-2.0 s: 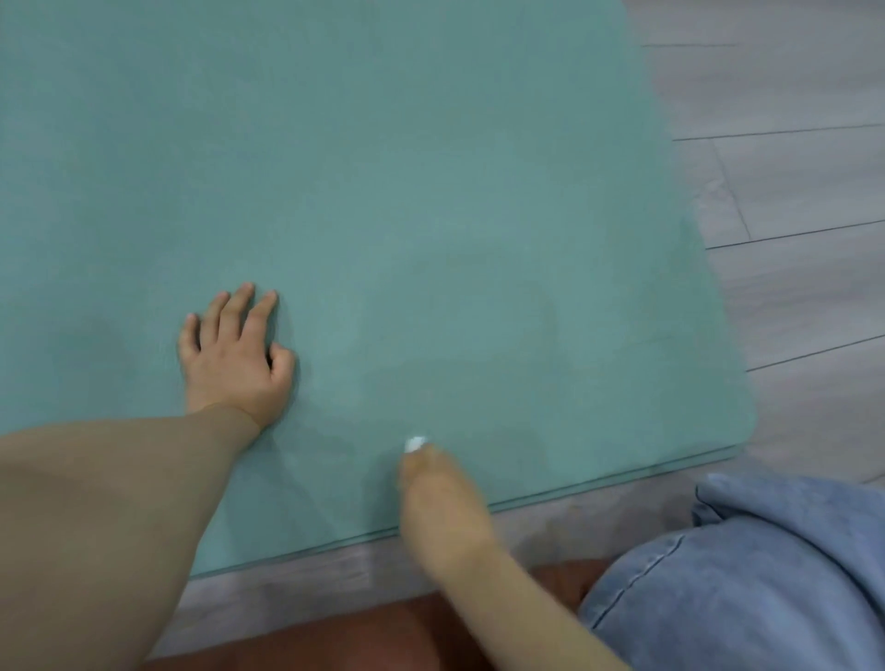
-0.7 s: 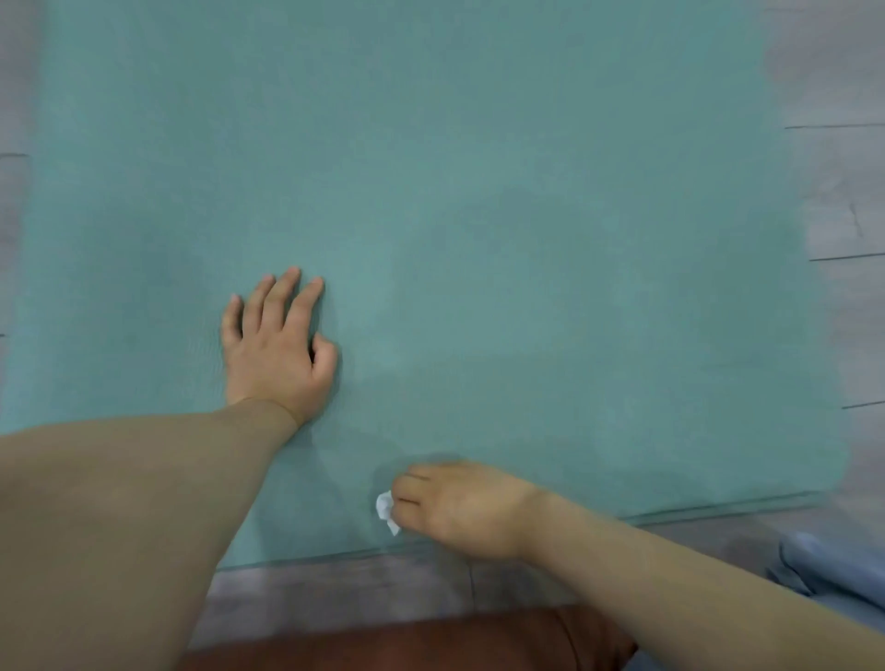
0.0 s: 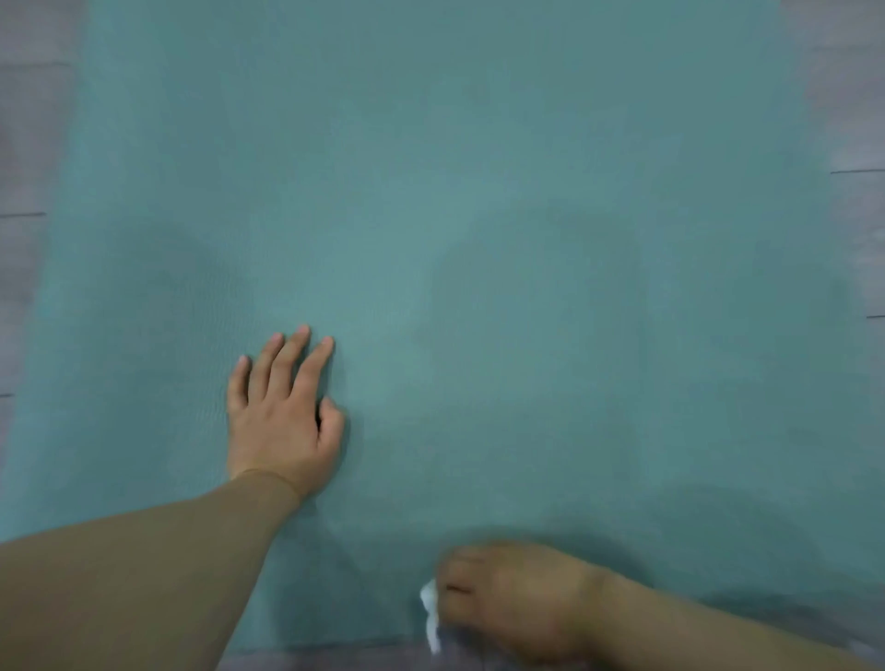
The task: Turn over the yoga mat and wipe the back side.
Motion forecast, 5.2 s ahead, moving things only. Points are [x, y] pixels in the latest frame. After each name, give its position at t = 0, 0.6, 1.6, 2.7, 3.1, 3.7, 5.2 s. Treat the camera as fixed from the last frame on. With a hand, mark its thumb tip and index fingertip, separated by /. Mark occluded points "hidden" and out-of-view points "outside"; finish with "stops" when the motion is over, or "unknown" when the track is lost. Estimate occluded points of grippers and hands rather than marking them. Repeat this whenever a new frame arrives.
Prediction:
white wipe: [433, 611] [462, 475] [514, 325] [526, 616] [618, 292] [622, 276] [641, 318]
right hand: [443, 602]/[439, 616] [487, 478]/[476, 481] [534, 323]/[530, 326] [548, 610]/[552, 609] [635, 299]/[632, 292] [648, 292]/[641, 283] [654, 332]/[655, 329]

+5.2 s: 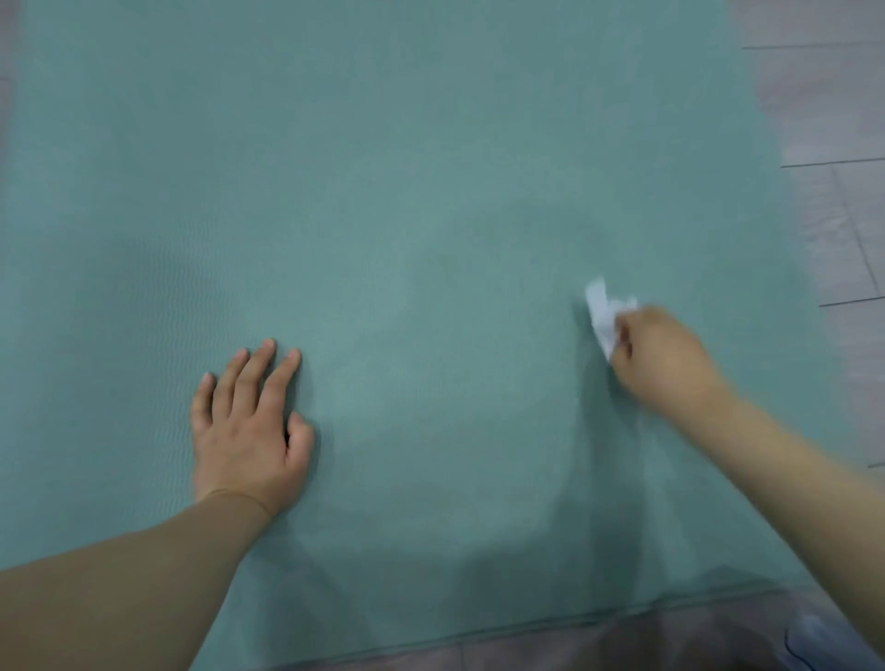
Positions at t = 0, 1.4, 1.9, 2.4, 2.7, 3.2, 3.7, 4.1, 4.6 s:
green yoga mat: [380, 270] [380, 270] [380, 270] [380, 270] [380, 270] [376, 261] [354, 260] [347, 251] [347, 251]
white wipe: [606, 315] [588, 541] [567, 549] [654, 611] outside outside outside [723, 638] [705, 424]
left hand: [294, 415]/[284, 357] [295, 418]/[286, 358] [307, 412]/[288, 355] [506, 651]/[500, 548] [480, 627]/[495, 548] [370, 601]/[429, 543] [277, 598]/[319, 533] [449, 471]/[454, 408] [461, 453]/[453, 387]
right hand: [619, 329]/[620, 325] [609, 579]/[579, 508] [568, 573]/[576, 530] [665, 641]/[654, 636] outside outside outside outside [726, 463]/[699, 453]

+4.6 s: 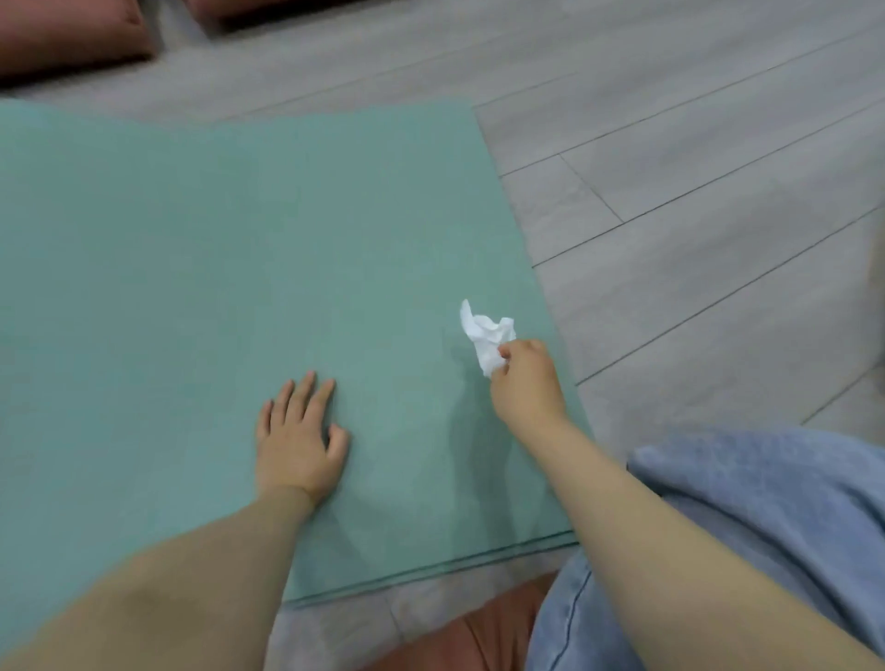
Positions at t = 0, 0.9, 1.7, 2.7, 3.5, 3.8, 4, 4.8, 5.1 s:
white wipe: [487, 336] [365, 309] [481, 276] [361, 367] [362, 387] [569, 317] [423, 341] [387, 400] [517, 361]
right hand: [504, 354]/[500, 360] [391, 327]/[366, 318] [497, 297]/[482, 276] [382, 380]/[360, 371] [382, 389]/[370, 378] [573, 324]/[579, 320] [419, 352]/[418, 352] [379, 442]/[394, 414] [515, 357]/[529, 350]

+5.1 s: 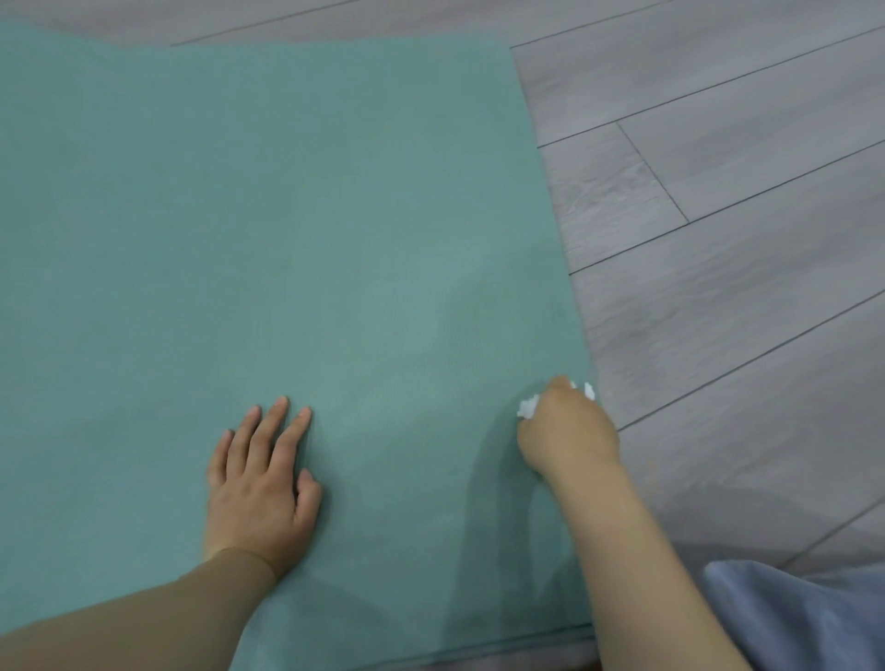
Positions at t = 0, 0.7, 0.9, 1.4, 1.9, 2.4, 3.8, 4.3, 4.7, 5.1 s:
white wipe: [542, 401] [356, 474] [573, 396] [542, 426] [431, 477] [410, 508] [496, 533] [567, 570] outside [619, 606]
right hand: [540, 398]/[558, 388] [368, 483]/[354, 476] [594, 410]/[592, 403] [559, 437]/[554, 440] [448, 490]/[440, 487] [422, 517]/[417, 513] [506, 565]/[499, 542] [601, 581]/[585, 569] outside [648, 613]/[645, 616]

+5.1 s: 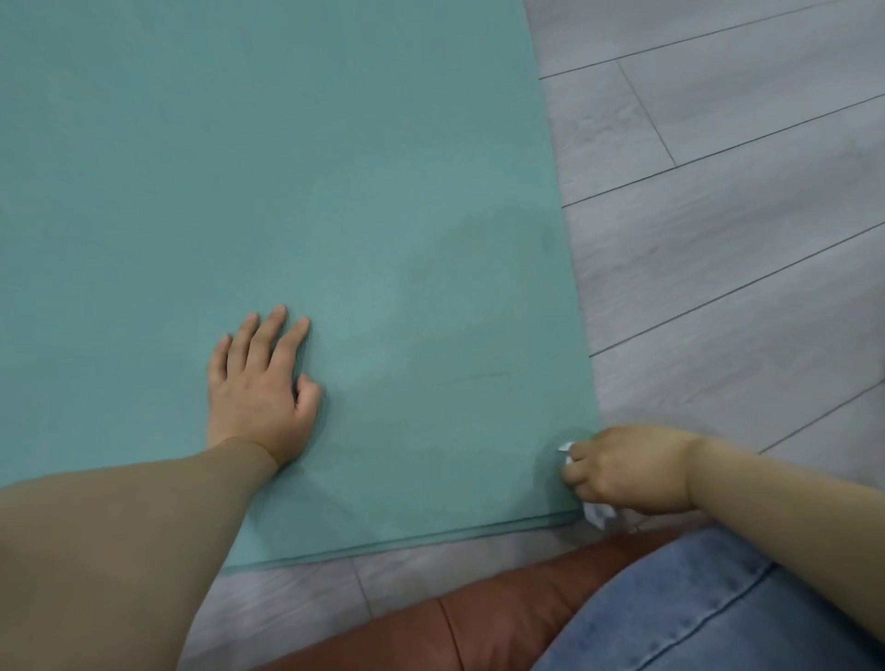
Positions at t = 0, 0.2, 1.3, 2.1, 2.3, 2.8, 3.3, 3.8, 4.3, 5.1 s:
white wipe: [588, 498] [509, 489] [396, 404] [465, 263] [471, 253] [525, 219] [518, 391] [563, 476] [542, 210] [548, 455]
right hand: [612, 503]/[610, 504] [533, 495]/[528, 497] [402, 385]/[404, 389] [473, 264]/[467, 252] [488, 255]/[476, 244] [537, 223]/[530, 211] [553, 403]/[540, 389] [589, 471]/[585, 443] [562, 211]/[552, 193] [559, 426]/[553, 407]

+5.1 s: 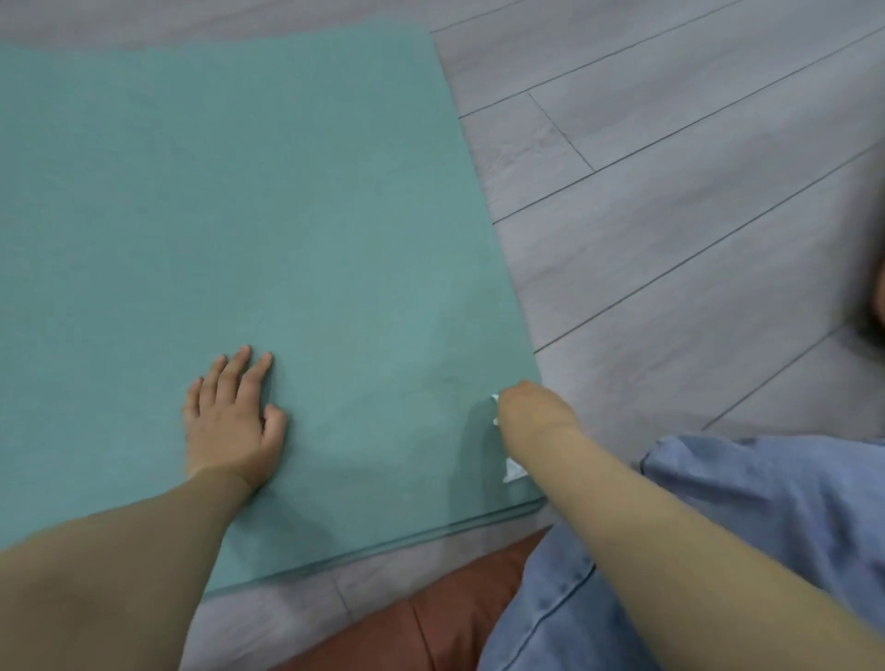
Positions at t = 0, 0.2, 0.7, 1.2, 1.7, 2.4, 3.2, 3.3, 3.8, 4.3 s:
green yoga mat: [180, 277] [180, 277] [134, 333] [150, 340] [127, 357] [122, 366] [290, 311] [293, 305] [273, 330] [235, 348]
white wipe: [509, 450] [483, 466] [482, 447] [556, 520] [621, 533] [748, 540] outside outside [633, 665] [632, 657]
left hand: [271, 407]/[263, 362] [274, 410]/[263, 364] [424, 542]/[392, 440] [400, 543]/[397, 466] [363, 571]/[408, 523] [354, 594]/[431, 563] [350, 560]/[407, 513] [324, 587]/[374, 529] [429, 624]/[462, 546] [651, 491]/[539, 386]
right hand: [514, 420]/[510, 404] [496, 442]/[487, 426] [516, 450]/[488, 427] [603, 510]/[565, 498] [671, 525]/[641, 541] [656, 444]/[676, 473] [636, 627]/[633, 643] [580, 645]/[577, 659] [574, 555]/[560, 572] [551, 638]/[567, 562]

